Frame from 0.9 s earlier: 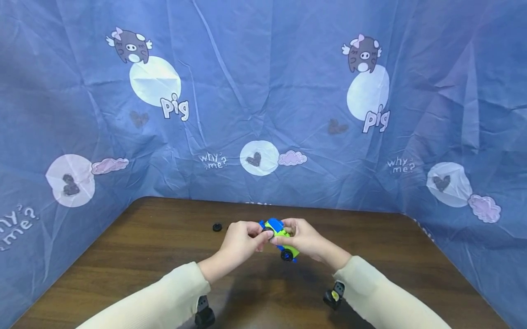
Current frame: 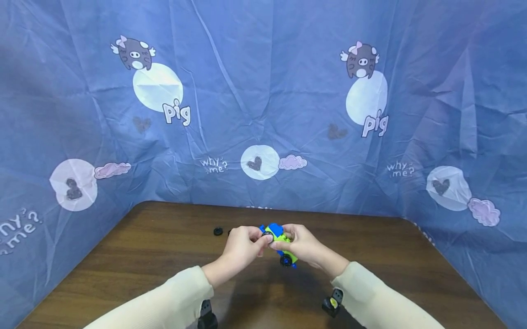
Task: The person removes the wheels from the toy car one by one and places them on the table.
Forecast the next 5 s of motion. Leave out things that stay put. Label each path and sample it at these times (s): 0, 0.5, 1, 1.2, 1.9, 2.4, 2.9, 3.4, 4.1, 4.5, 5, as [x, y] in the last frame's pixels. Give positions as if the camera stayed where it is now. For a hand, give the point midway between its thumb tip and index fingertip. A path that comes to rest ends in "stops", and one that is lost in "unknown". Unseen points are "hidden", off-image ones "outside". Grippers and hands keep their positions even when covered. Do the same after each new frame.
black toy wheel: [268, 237] [268, 237] [265, 236] [264, 230] [250, 231] [230, 228] [219, 228] [218, 233] [206, 231] stops
left hand: [267, 238] [267, 238] [265, 237] [262, 233] [248, 232] [229, 230] [218, 228] [216, 230] [203, 229] [200, 227] [196, 221]
right hand: [269, 235] [270, 235] [268, 236] [265, 239] [276, 232] [280, 232] stops

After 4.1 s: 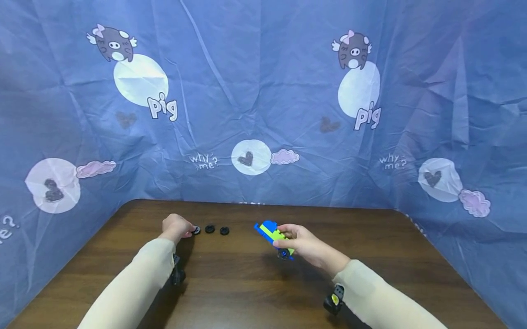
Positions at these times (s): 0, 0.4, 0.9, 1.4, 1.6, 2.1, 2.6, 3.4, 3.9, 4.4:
blue and green toy block car: [275, 238] [277, 237] [276, 237] [281, 231] [282, 229] [279, 226] [272, 226] [273, 228] [276, 231] [277, 234]
black toy wheel: [283, 252] [281, 253] [280, 255] [283, 249] [285, 247] [280, 242] [271, 243] [273, 244] [275, 245] [270, 244]
left hand: [194, 227] [191, 225] [187, 219] [201, 213] [214, 211] [242, 226] [269, 244] [271, 249] [274, 249] [267, 246]
right hand: [272, 232] [272, 232] [273, 231] [277, 228] [279, 224] [272, 224] [264, 224] [265, 229] [266, 230] [270, 229]

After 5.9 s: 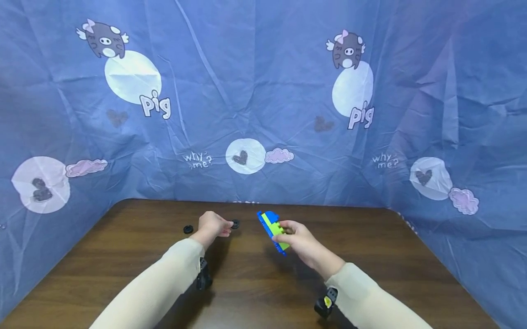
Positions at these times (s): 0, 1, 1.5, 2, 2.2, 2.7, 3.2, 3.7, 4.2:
blue and green toy block car: [274, 230] [275, 232] [272, 232] [269, 230] [269, 231] [266, 232] [260, 226] [260, 226] [261, 233]
left hand: [231, 222] [229, 227] [224, 219] [236, 215] [242, 215] [250, 223] [244, 216] [243, 220] [243, 229]

